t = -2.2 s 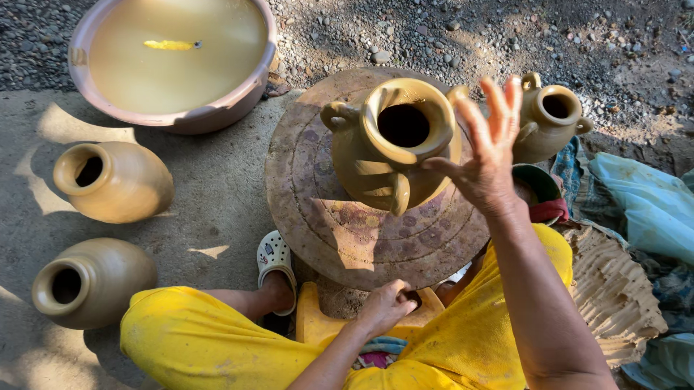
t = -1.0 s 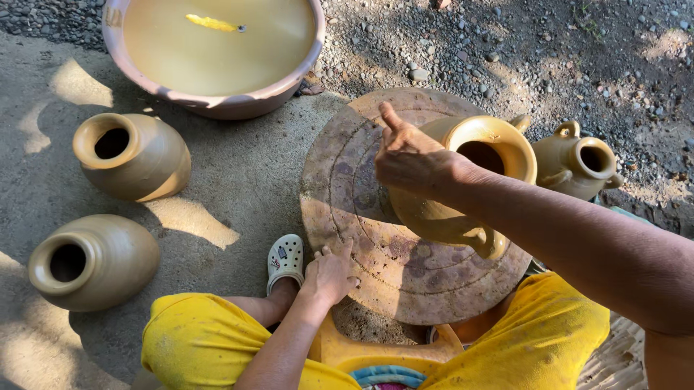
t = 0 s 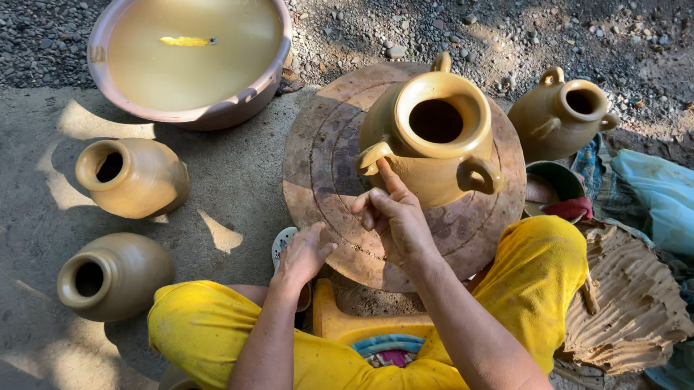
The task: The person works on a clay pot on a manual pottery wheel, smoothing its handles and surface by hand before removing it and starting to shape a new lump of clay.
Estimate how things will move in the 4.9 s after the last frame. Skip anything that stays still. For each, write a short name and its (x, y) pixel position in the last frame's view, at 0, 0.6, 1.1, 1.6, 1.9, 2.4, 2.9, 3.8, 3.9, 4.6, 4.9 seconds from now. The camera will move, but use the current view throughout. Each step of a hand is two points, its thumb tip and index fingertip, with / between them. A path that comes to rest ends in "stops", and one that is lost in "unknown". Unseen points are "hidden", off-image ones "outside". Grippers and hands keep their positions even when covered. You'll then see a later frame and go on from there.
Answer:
left hand: (333, 247)/(321, 225) (336, 246)/(322, 219) (334, 246)/(318, 215) (337, 243)/(325, 219) (338, 244)/(326, 220) (336, 244)/(318, 215) (336, 252)/(320, 222) (343, 257)/(327, 225) (342, 257)/(328, 227) (345, 260)/(332, 233) (348, 262)/(335, 233)
right hand: (375, 191)/(381, 159) (392, 201)/(396, 169) (408, 191)/(393, 172) (412, 196)/(403, 175) (410, 204)/(405, 181) (413, 207)/(415, 177) (408, 214)/(417, 177) (401, 214)/(410, 178) (405, 211)/(414, 175) (410, 213)/(409, 184) (426, 197)/(405, 175)

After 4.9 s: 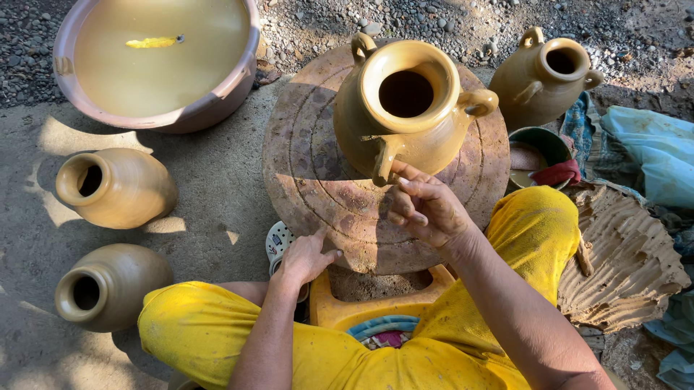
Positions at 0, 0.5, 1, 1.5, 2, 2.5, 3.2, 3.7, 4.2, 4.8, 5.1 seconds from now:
clay pot with three handles: (401, 112) (406, 112) (401, 110) (398, 108) (401, 97) (395, 104) (388, 108) (398, 103) (388, 108) stops
round pottery wheel: (386, 158) (390, 158) (387, 156) (388, 153) (394, 144) (402, 151) (389, 154) (395, 148) (388, 160) (380, 163) (387, 162)
left hand: (337, 255)/(322, 227) (345, 260)/(331, 231) (351, 265)/(338, 235) (359, 270)/(347, 243) (386, 284)/(374, 241) (393, 278)/(382, 242) (391, 279)/(387, 253) (371, 266)/(355, 232) (380, 280)/(373, 252) (336, 260)/(315, 229) (339, 257)/(317, 226)
right hand: (402, 182)/(380, 162) (420, 192)/(397, 168) (432, 188)/(404, 153) (427, 181)/(415, 147) (424, 181)/(429, 144) (435, 173)/(433, 146) (449, 138)/(481, 112) (426, 197)/(435, 163) (401, 200)/(411, 162) (436, 173)/(459, 149) (430, 155)/(458, 119)

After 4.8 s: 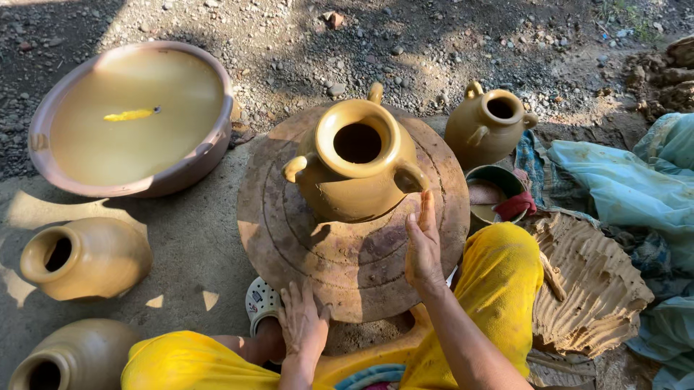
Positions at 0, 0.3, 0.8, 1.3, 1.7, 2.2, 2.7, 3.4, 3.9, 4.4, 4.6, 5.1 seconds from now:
clay pot with three handles: (357, 159) (359, 161) (362, 165) (365, 158) (359, 154) (362, 159) (357, 157) (367, 183) (370, 184) (399, 181) (373, 189) (186, 247)
left hand: (328, 309)/(304, 280) (330, 305)/(306, 276) (344, 322)/(327, 293) (370, 339)/(360, 301) (380, 348)/(372, 313) (312, 277)/(308, 280) (273, 203)/(284, 198) (303, 220)/(350, 231) (287, 189)/(286, 190) (307, 168)/(322, 174) (281, 184)/(300, 183) (43, 306)/(112, 258)
right hand: (410, 214)/(429, 189) (402, 197)/(422, 163) (394, 210)/(412, 200) (320, 242)/(340, 203) (336, 238)/(348, 203) (383, 228)/(399, 200) (405, 189)/(415, 166) (427, 179)/(400, 179) (431, 172)/(406, 174) (445, 167)/(421, 165) (411, 168)/(392, 164) (231, 202)/(209, 214)

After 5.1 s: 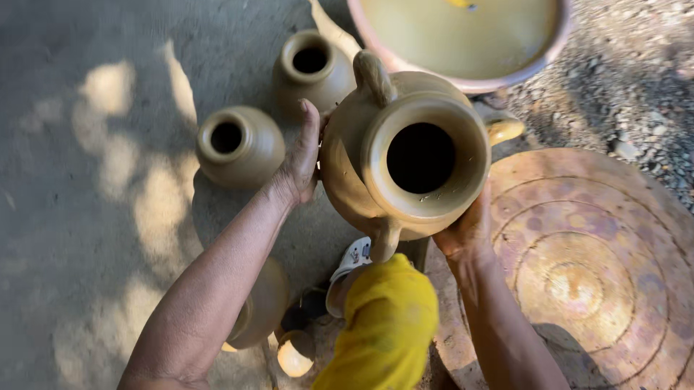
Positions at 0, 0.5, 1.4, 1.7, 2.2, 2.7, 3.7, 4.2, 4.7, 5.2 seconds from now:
clay pot with three handles: (404, 155) (355, 200) (391, 181) (383, 182) (392, 165) stops
plain clay pot without handles: (240, 147) (240, 147) (240, 147) (240, 147) (240, 147) (227, 158) (215, 182) (343, 168) outside outside
left hand: (305, 101)/(352, 106) (282, 182)/(312, 183) (331, 188)/(337, 189) (326, 191)/(338, 193) (165, 186)/(167, 194) (174, 147)/(191, 151) (142, 179)/(195, 170) (268, 142)/(339, 115) (614, 225)/(632, 256) (653, 252)/(641, 274)
right hand: (478, 161)/(444, 148) (410, 186)/(393, 185) (424, 154)/(412, 164) (425, 150)/(413, 163) (340, 151)/(337, 154) (279, 147)/(287, 159) (290, 162)/(293, 166) (489, 165)/(450, 132) outside outside

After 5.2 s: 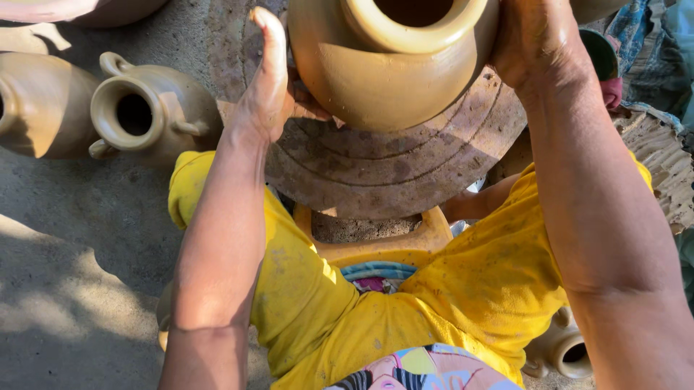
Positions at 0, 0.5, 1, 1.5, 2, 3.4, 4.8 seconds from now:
plain clay pot without handles: (393, 54) (358, 17) (354, 23) (351, 0) (351, 0) (403, 45) (346, 42)
round pottery wheel: (369, 97) (369, 97) (369, 97) (350, 51) (354, 50) (361, 92) (361, 92)
left hand: (250, 14)/(331, 24) (253, 28)/(229, 2) (313, 41)/(268, 14) (264, 151)/(261, 166) (270, 150)/(233, 155) (337, 77)/(281, 17) (333, 222)/(327, 219)
right hand: outside outside outside outside outside (486, 51)/(411, 54) unknown

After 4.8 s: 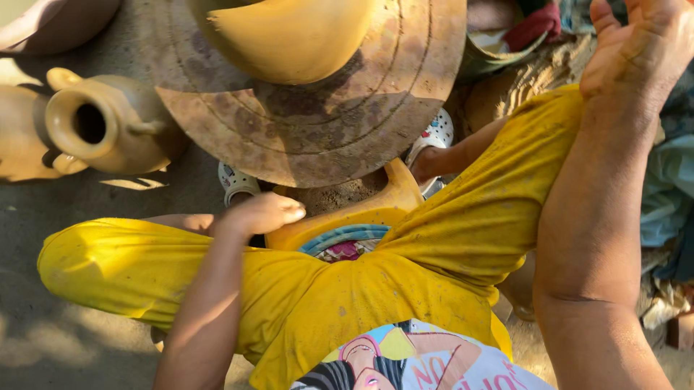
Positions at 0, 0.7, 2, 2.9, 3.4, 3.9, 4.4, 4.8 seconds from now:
left hand: (299, 208)/(296, 208) (283, 84)/(274, 84) (309, 198)/(311, 194) (321, 272)/(314, 270) (269, 260)/(259, 263) (343, 235)/(342, 226) (336, 239)/(332, 239) (337, 228)/(334, 229)

